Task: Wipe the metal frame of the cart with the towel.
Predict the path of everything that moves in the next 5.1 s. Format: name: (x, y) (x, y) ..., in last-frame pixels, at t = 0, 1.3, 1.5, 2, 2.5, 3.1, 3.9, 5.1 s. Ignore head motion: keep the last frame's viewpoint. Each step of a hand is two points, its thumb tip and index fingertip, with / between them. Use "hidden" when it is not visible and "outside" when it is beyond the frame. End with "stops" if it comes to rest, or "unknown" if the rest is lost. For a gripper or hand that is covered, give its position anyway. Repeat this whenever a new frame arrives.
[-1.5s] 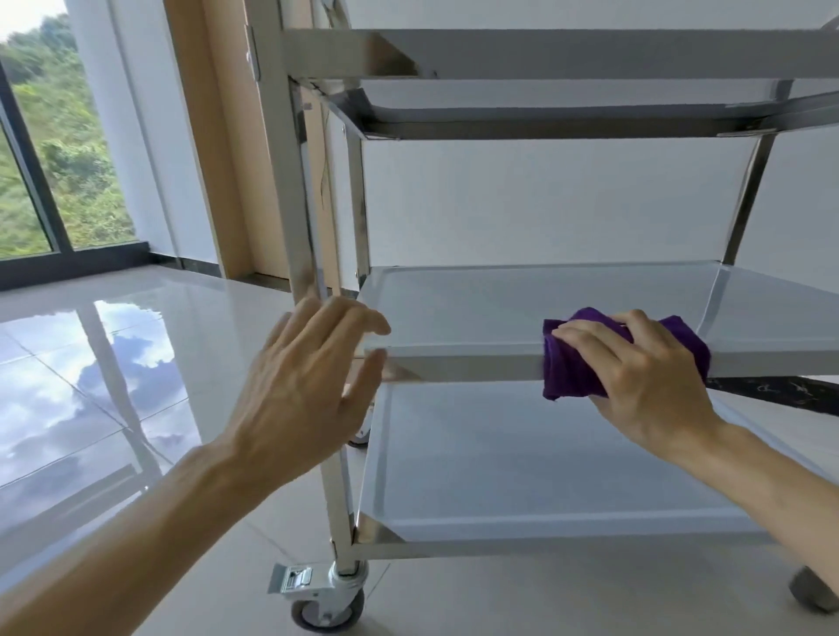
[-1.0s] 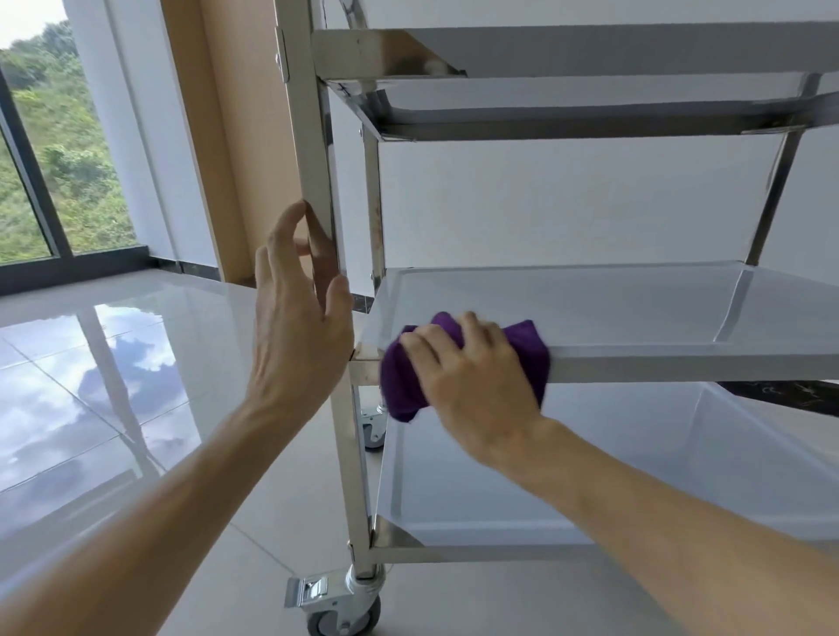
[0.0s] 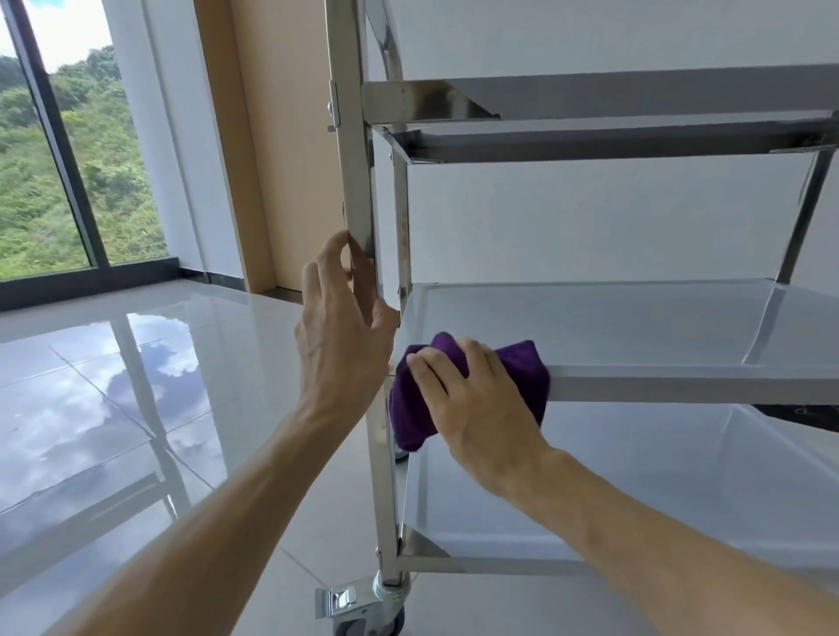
purple towel: (465, 386) (444, 117) (588, 107) (448, 115) (539, 121) (757, 116) (652, 115) outside
left hand: (382, 297)/(348, 234) (384, 183)/(329, 44) (374, 192)/(322, 56) (368, 178)/(322, 57) (369, 199)/(333, 81) (367, 191)/(336, 100) (431, 180)/(461, 117) (449, 166)/(444, 125)
right hand: (460, 417)/(430, 353) (442, 124)/(409, 65) (586, 109)/(553, 81) (437, 134)/(406, 78) (536, 114)/(503, 95) (735, 132)/(705, 89) (658, 123)/(612, 92) outside/(818, 96)

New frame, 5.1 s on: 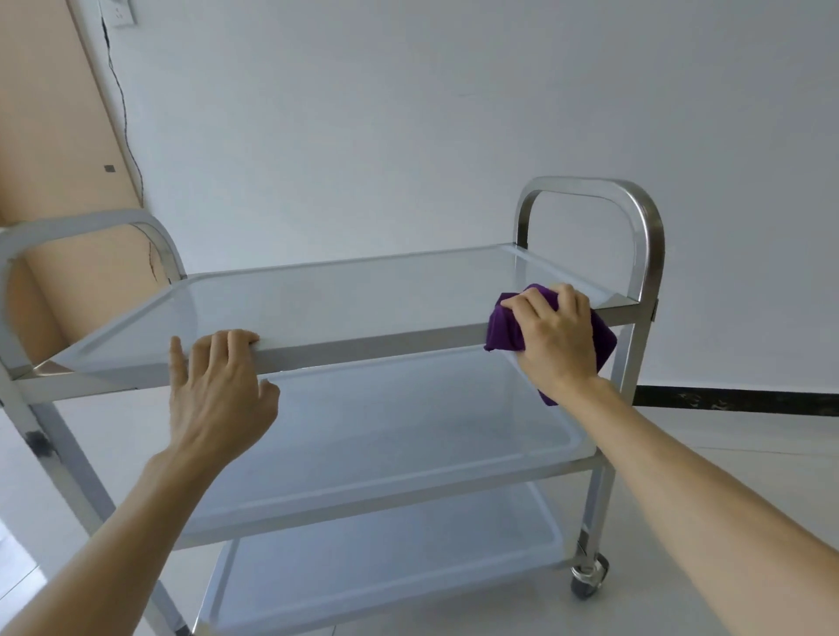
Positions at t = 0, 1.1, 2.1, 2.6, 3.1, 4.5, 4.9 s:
purple towel: (548, 338) (642, 250) (508, 325) (511, 349) (554, 324) (555, 264) (554, 259)
three-tier metal cart: (367, 433) (367, 433) (367, 433) (367, 433) (374, 342) (454, 264) (453, 260)
left hand: (259, 390)/(246, 348) (416, 385)/(430, 331) (411, 376)/(427, 320) (266, 348)/(258, 325) (325, 335)/(304, 337) (421, 252)/(405, 264) (424, 245)/(409, 261)
right hand: (532, 340)/(517, 310) (632, 220)/(656, 185) (487, 311)/(481, 263) (457, 351)/(458, 321) (533, 359)/(519, 314) (547, 290)/(546, 259) (543, 285)/(548, 259)

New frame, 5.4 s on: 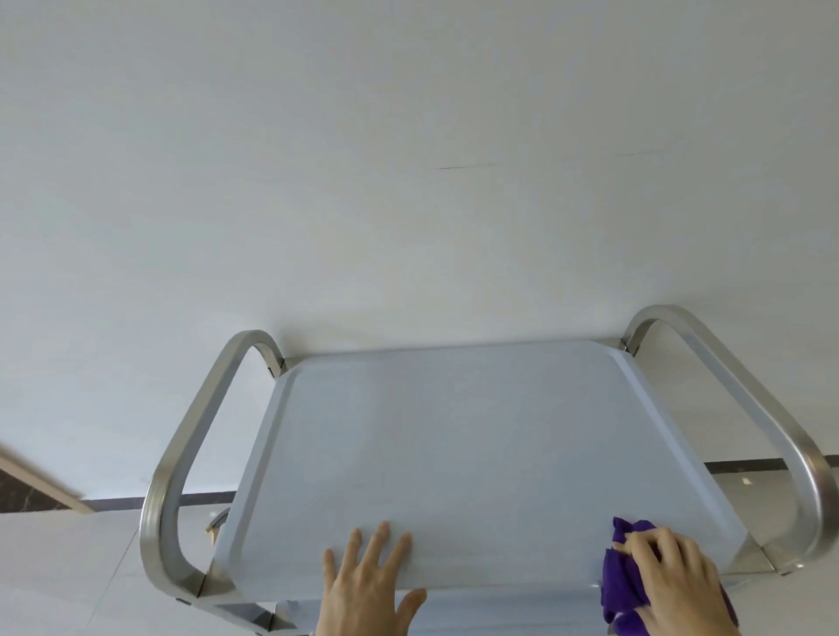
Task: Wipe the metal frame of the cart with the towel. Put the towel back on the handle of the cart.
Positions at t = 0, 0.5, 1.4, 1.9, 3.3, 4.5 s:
purple towel: (632, 583) (590, 565) (347, 372) (307, 392) (164, 343) (171, 397)
left hand: outside/(403, 571) (398, 540)/(402, 529) (299, 313)/(296, 331) (268, 290)/(267, 301) (42, 406)/(64, 382) (128, 393)/(169, 404)

